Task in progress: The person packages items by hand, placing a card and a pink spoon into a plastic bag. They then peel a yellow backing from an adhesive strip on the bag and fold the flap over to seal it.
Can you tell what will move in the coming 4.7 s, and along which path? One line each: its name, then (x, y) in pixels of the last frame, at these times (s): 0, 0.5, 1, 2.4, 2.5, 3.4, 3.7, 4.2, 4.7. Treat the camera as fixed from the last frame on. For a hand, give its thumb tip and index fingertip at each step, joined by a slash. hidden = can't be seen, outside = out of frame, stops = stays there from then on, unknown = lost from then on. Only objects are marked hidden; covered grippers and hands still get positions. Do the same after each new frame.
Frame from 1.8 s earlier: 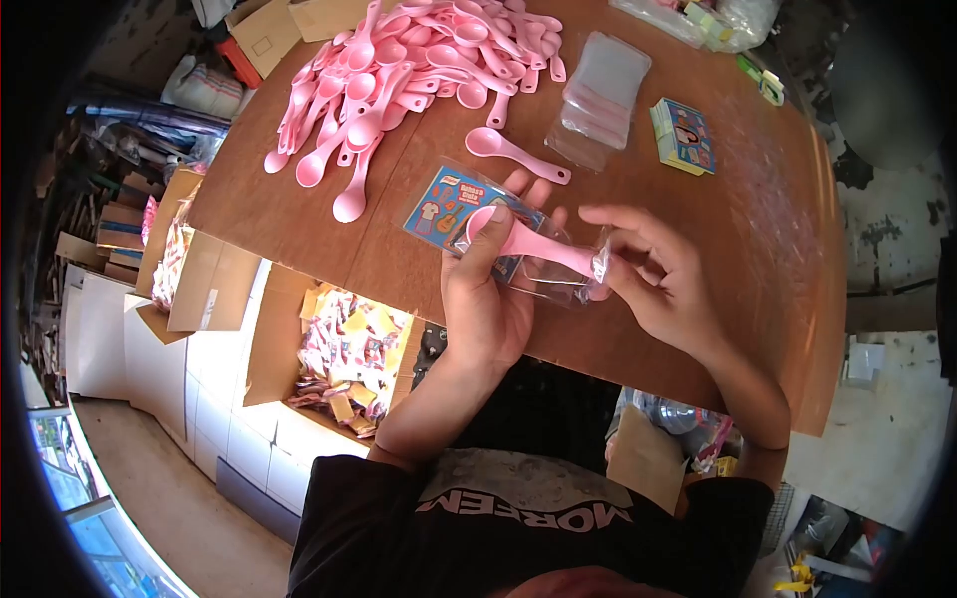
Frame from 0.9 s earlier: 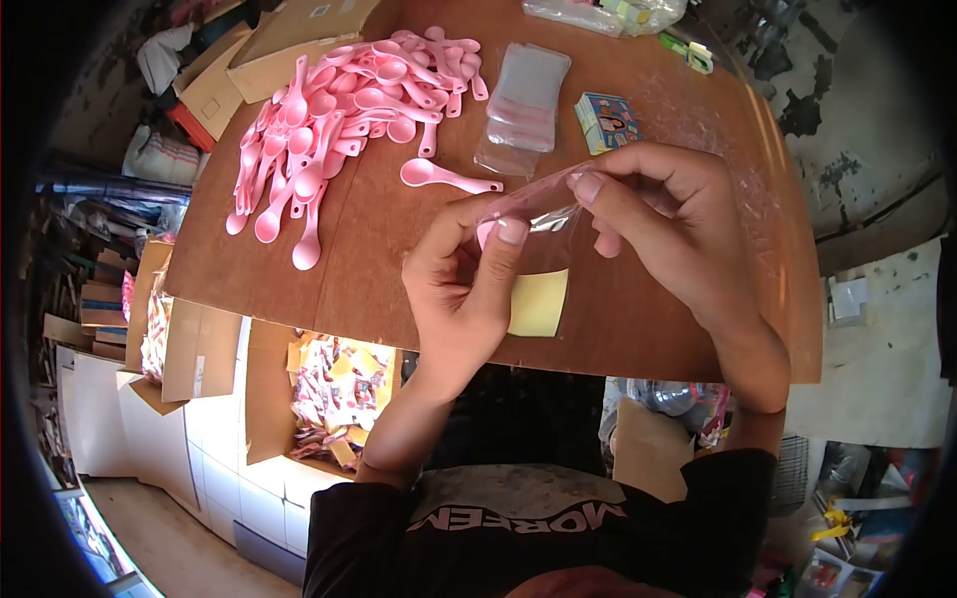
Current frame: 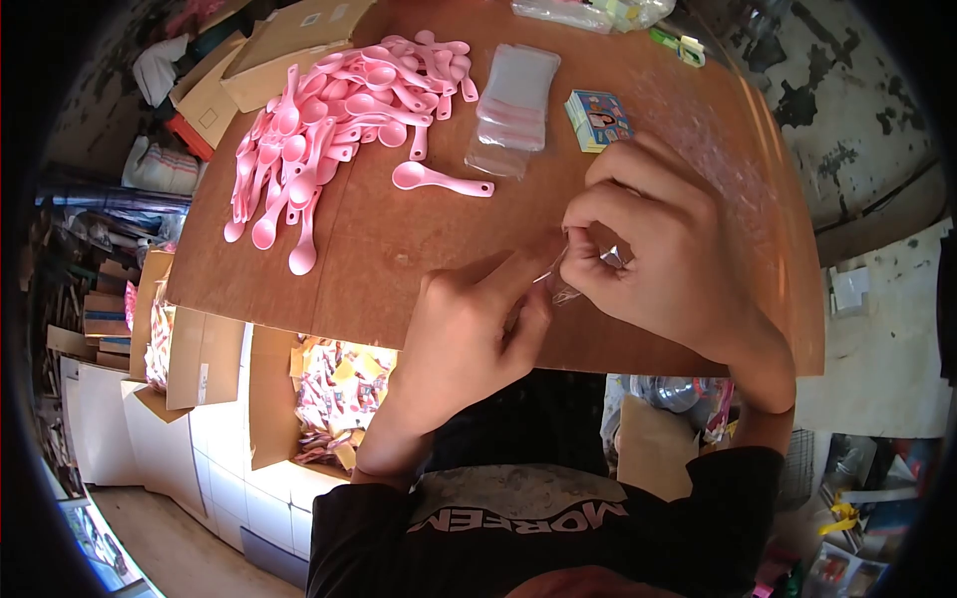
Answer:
clear plastic bag: (559, 277) (489, 264) (537, 245) (533, 245) (536, 251) (531, 282) (521, 287) hidden hidden
blue picture card with yellow back: (517, 319) (500, 319) (525, 289) (533, 280) (536, 284) (532, 300) (519, 309) hidden hidden
pink plastic spoon: (470, 270) (436, 261) (482, 245) (508, 232) (510, 235) (507, 249) (498, 268) hidden hidden
clear plastic bag: (498, 154) (498, 154) (498, 154) (498, 154) (498, 154) (498, 154) (498, 154) (498, 154) (502, 134)
left hand: (533, 288)/(557, 240) (469, 247)/(446, 181) (517, 237)/(503, 209) (496, 223)/(505, 198) (494, 225)/(502, 199) (479, 257)/(494, 238) (501, 300)/(489, 264) (356, 387)/(345, 361) (427, 430)/(442, 409)
right hand: (599, 229)/(595, 223) (778, 92)/(761, 88) (610, 212)/(589, 166) (571, 222)/(560, 203) (574, 220)/(563, 201) (582, 254)/(567, 243) (546, 301)/(552, 249) (548, 162)/(544, 151) (521, 141)/(526, 143)

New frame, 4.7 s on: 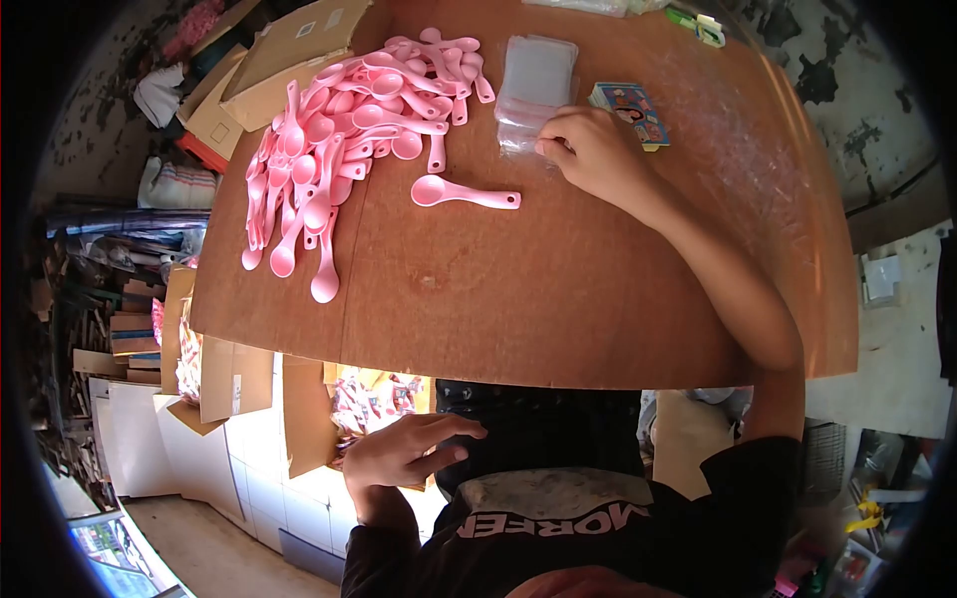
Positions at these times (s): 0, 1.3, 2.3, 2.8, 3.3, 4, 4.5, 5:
clear plastic bag: (525, 139) (519, 316) (439, 274) (507, 275) (510, 275) (538, 278) (567, 293) (562, 304)
blue picture card with yellow back: (632, 112) (632, 112) (643, 277) (613, 292) (612, 294) (581, 315) (563, 290) (573, 316)
left hand: (464, 455)/(479, 433) (530, 305)/(558, 290) (481, 275)/(460, 234) (519, 271)/(488, 227) (521, 269)/(485, 224) (544, 282)/(509, 231) (581, 300)/(577, 273) (551, 311)/(553, 251)
right hand: (547, 146)/(551, 148) (588, 314)/(586, 306) (684, 291)/(689, 259) (654, 308)/(654, 278) (657, 311)/(657, 282) (619, 329)/(620, 301) (628, 318)/(639, 274) (615, 337)/(635, 306)

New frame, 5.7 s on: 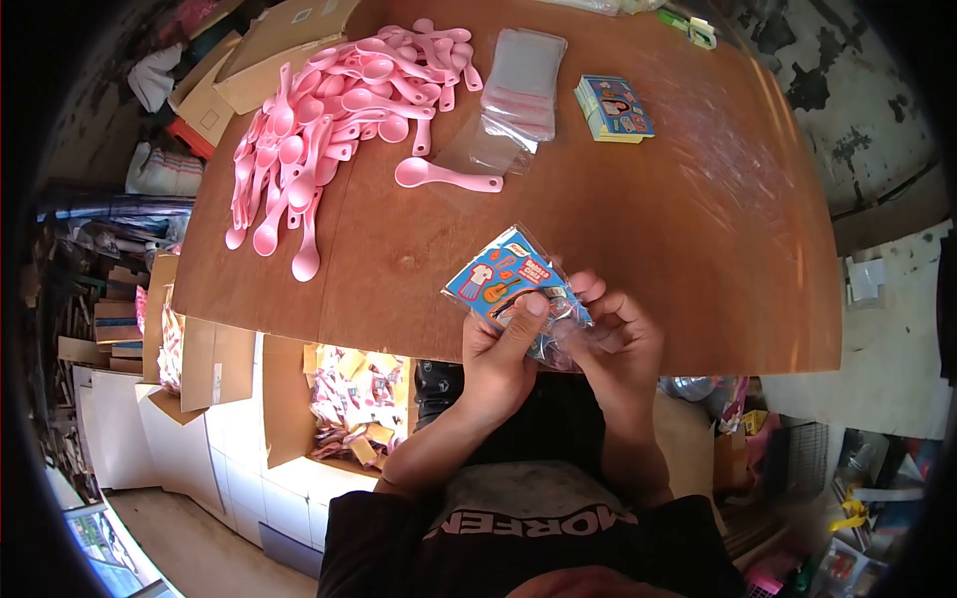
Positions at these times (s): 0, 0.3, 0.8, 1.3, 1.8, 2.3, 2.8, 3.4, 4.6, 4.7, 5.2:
clear plastic bag: (520, 295) (486, 297) (373, 287) (348, 276) (342, 266) (368, 255) (408, 256) (422, 263) (424, 261) (427, 259) (500, 235)
blue picture card with yellow back: (511, 286) (473, 283) (332, 276) (320, 263) (316, 258) (327, 252) (360, 246) (370, 260) (380, 250) (380, 248) (466, 228)
pink plastic spoon: (447, 176) (447, 176) (447, 176) (447, 176) (447, 176) (543, 235) (553, 283) (597, 226) (500, 274) (496, 261) (536, 236)
clear plastic bag: (498, 151) (498, 151) (478, 131) (508, 118) (512, 114) hidden hidden hidden hidden hidden hidden
left hand: (534, 298)/(546, 257) (478, 287)/(502, 249) (315, 277)/(334, 242) (309, 276)/(325, 235) (316, 272)/(325, 224) (321, 246)/(334, 217) (361, 240)/(362, 208) (405, 260)/(377, 215) (396, 248)/(381, 206) (398, 246)/(384, 206) (457, 234)/(494, 203)
right hand: (563, 325)/(582, 313) (560, 346)/(555, 342) (446, 191)/(428, 165) (486, 125)/(454, 110) (452, 123)/(448, 111) (539, 239)/(537, 240) (580, 290)/(560, 288) (530, 277)/(538, 284) (548, 274)/(533, 211) (551, 267)/(530, 209) (603, 223)/(588, 205)

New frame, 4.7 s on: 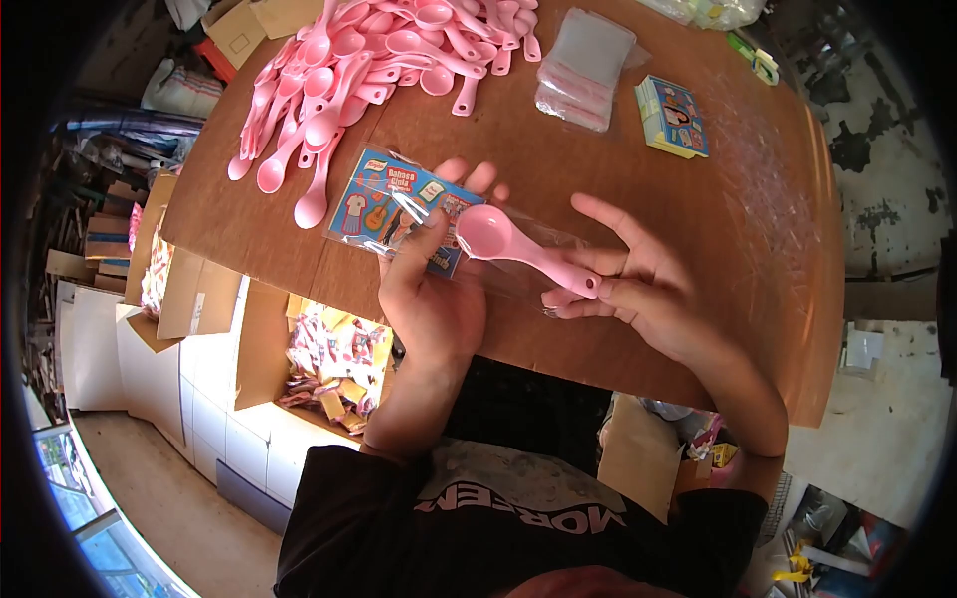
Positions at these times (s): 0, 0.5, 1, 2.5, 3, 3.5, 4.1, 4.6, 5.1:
clear plastic bag: (456, 235) (552, 228) (724, 191) (657, 265) (654, 251) (656, 216) (608, 248) (580, 282) (576, 289)
blue picture card with yellow back: (405, 211) (514, 210) (693, 200) (630, 327) (615, 287) (641, 259) (592, 302) (572, 307) (567, 306)
pink plastic spoon: (526, 250) (582, 234) (739, 212) (639, 299) (653, 268) (689, 240) (645, 252) (620, 258) (614, 253)
left hand: (429, 214)/(419, 163) (505, 217)/(548, 189) (629, 353)/(633, 252) (613, 235)/(628, 205) (606, 193)/(626, 169) (652, 290)/(635, 128) (591, 227)/(592, 193) (552, 240)/(567, 213) (537, 243)/(561, 231)
right hand: (593, 274)/(578, 203) (666, 244)/(656, 221) (773, 168)/(767, 159) (882, 182)/(871, 162) (712, 239)/(717, 174) (693, 223)/(697, 205) (659, 240)/(639, 222) (637, 254)/(623, 230) (640, 260)/(623, 258)

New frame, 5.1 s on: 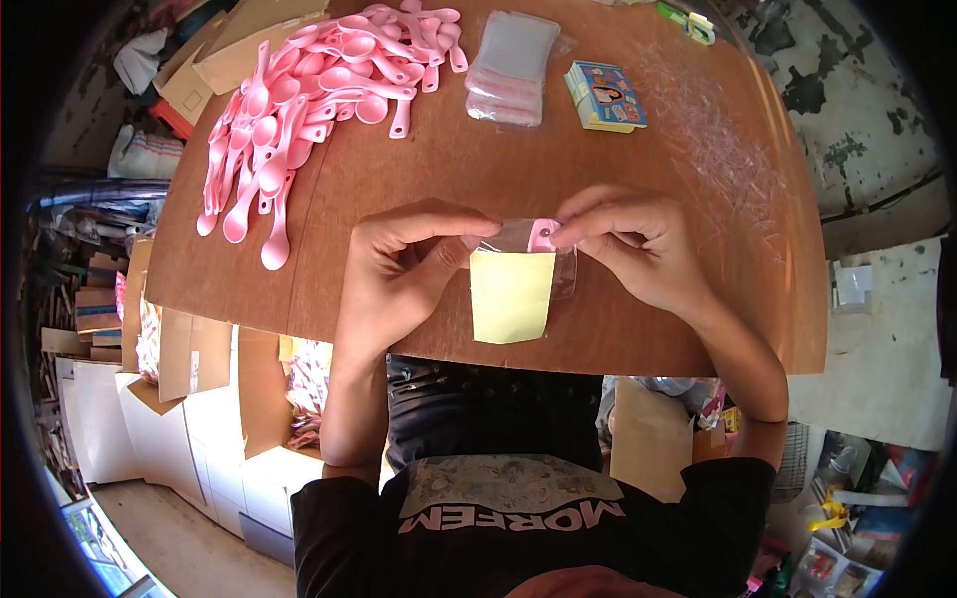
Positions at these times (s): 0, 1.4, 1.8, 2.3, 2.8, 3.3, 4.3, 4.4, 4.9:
clear plastic bag: hidden (496, 71) (498, 66) (446, 271) (431, 226) (512, 233) (486, 276) (519, 262) (412, 265)
blue picture card with yellow back: (609, 94) (609, 94) (609, 94) (609, 94) (604, 93) (565, 159) (500, 308) (492, 294) (451, 220)
left hand: (471, 242)/(491, 226) (322, 373)/(311, 350) (397, 461)/(427, 440) (479, 321)/(480, 301) (439, 242)/(424, 204) (502, 247)/(495, 201) (515, 280)/(522, 221) (524, 289)/(530, 225) (341, 239)/(460, 193)
right hand: (578, 239)/(557, 239) (539, 200)/(530, 183) (508, 79)/(510, 78) (558, 224)/(544, 205) (628, 125)/(622, 106) (639, 149)/(646, 133) (540, 295)/(514, 261) (544, 309)/(514, 273) (513, 316)/(483, 291)

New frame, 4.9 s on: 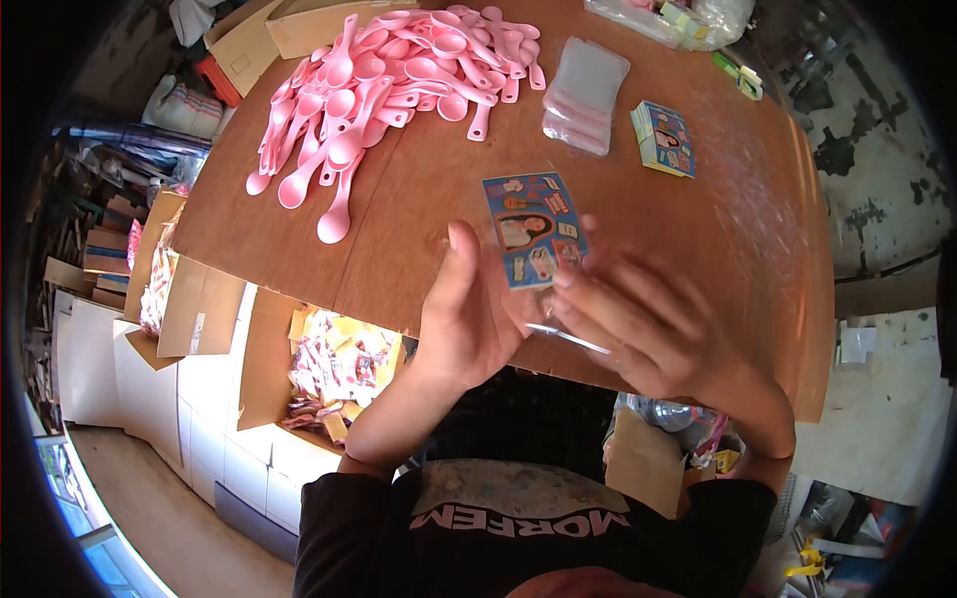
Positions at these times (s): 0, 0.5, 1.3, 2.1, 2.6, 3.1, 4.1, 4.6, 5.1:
clear plastic bag: (547, 262) (472, 252) (322, 242) (451, 227) (478, 237) (528, 255) (704, 194) (652, 280) (650, 311)
blue picture card with yellow back: (535, 229) (458, 229) (280, 228) (396, 200) (424, 205) (481, 221) (657, 184) (623, 334) (613, 363)
pink plastic spoon: hidden hidden (479, 51) (588, 297) (598, 283) (580, 277) (697, 194) (633, 289) (632, 310)
left hand: (459, 223)/(562, 206) (480, 241)/(508, 225) (294, 231)/(321, 197) (394, 195)/(418, 166) (469, 227)/(452, 170) (549, 267)/(526, 200) (592, 289)/(566, 207) (648, 248)/(644, 195) (635, 261)/(644, 233)
right hand: (591, 325)/(576, 298) (535, 308)/(523, 286) (493, 58)/(494, 46) (654, 330)/(658, 330) (656, 335)/(661, 337) (637, 330)/(649, 325) (754, 165)/(743, 141) (673, 218)/(666, 180) (687, 237)/(693, 220)

